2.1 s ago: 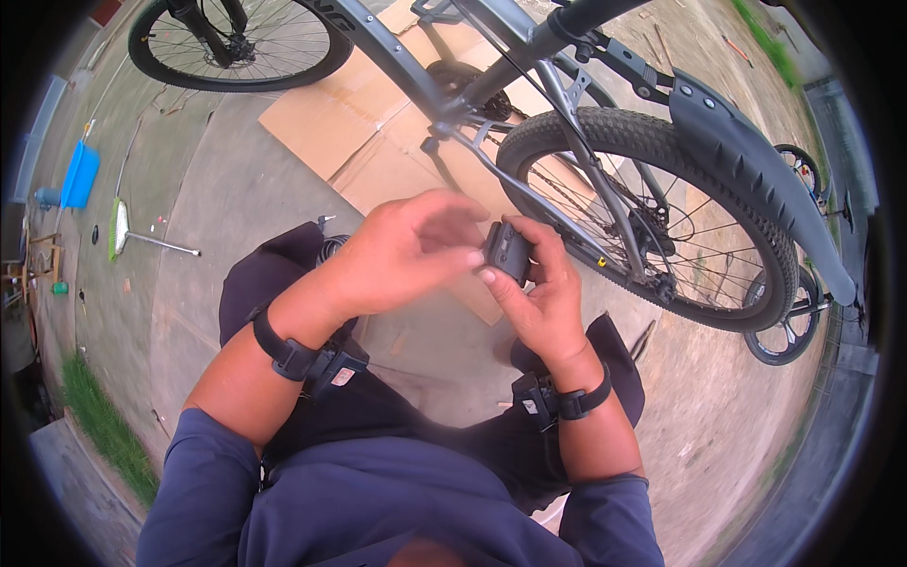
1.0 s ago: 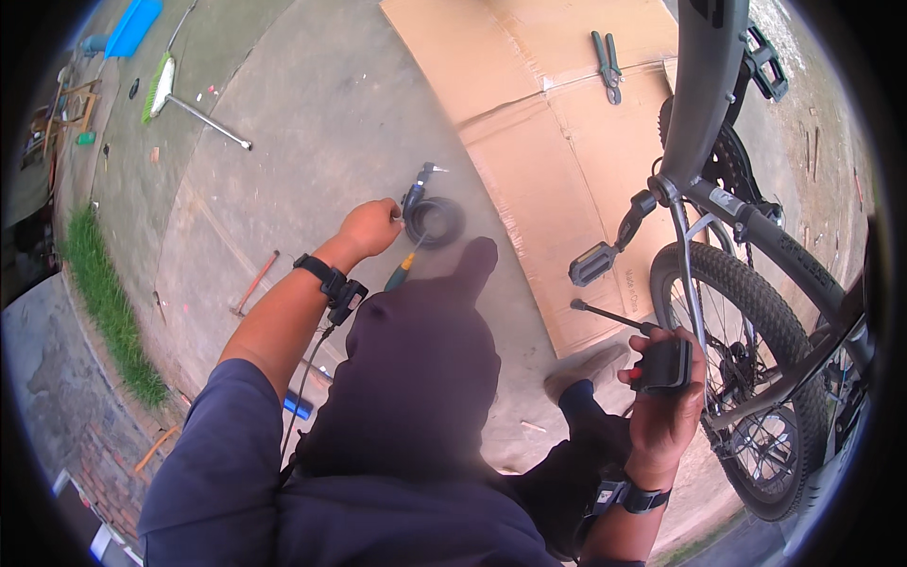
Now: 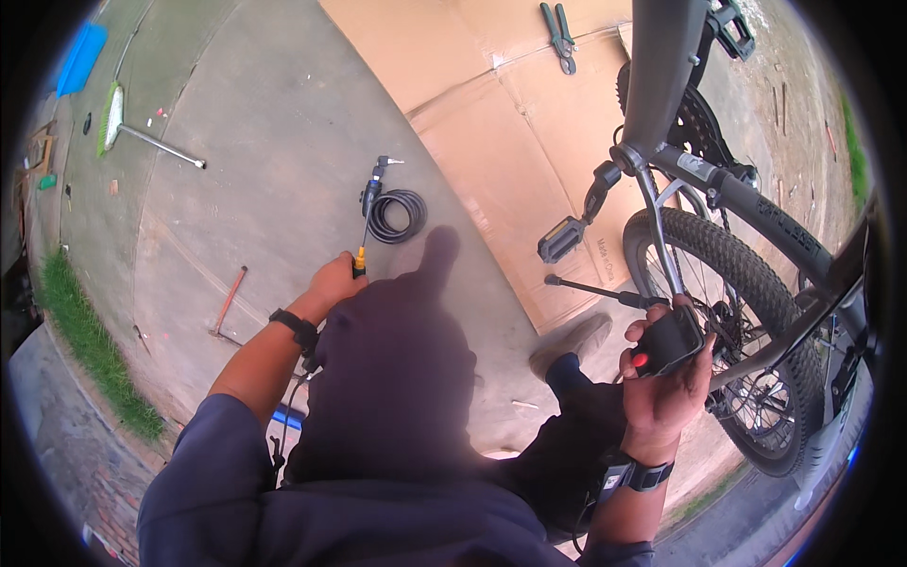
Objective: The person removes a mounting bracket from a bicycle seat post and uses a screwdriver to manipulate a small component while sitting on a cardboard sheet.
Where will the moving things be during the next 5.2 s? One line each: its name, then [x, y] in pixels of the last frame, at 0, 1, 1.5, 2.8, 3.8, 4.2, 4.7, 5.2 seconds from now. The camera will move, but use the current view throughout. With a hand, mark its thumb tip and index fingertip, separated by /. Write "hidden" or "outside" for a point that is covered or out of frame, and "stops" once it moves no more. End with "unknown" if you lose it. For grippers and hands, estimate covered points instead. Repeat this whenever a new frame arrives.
black mounting bracket with red button: [666, 342] [720, 422] [714, 425] [711, 414] stops
green and yellow screwdriver: [360, 259] outside outside outside outside outside outside outside
left hand: [361, 276]/[349, 265] outside/[554, 536] outside/[567, 544] outside outside outside outside outside
right hand: [719, 337]/[675, 292] [751, 417]/[748, 395] [749, 421]/[742, 398] [749, 410]/[738, 387] [750, 415]/[738, 390] [744, 404]/[732, 380] stops

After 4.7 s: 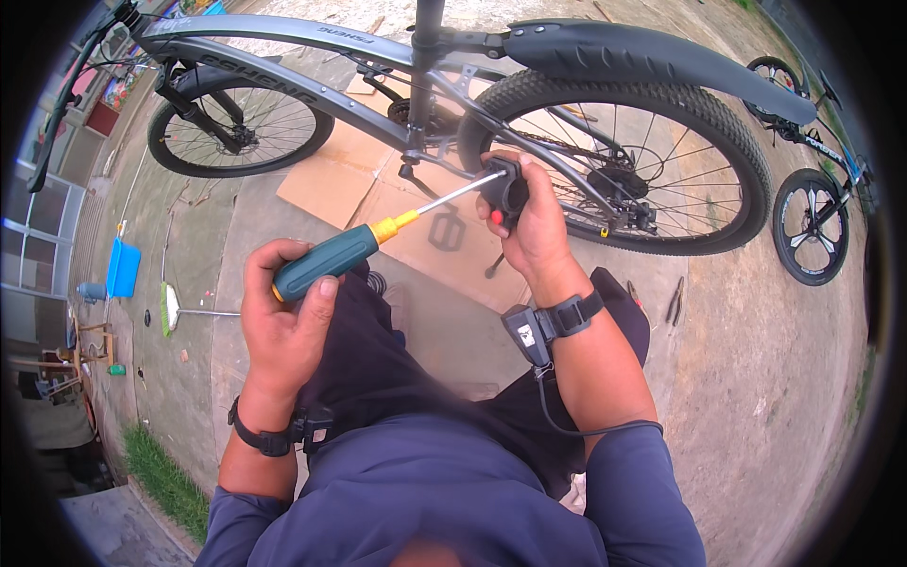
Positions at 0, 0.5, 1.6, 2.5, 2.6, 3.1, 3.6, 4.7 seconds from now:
left hand: [323, 277]/[294, 241] [307, 265]/[298, 241] [312, 273]/[293, 244] [306, 274]/[299, 246] [315, 276]/[308, 255] [325, 281]/[301, 245] [316, 282]/[304, 248] [325, 285]/[305, 253]

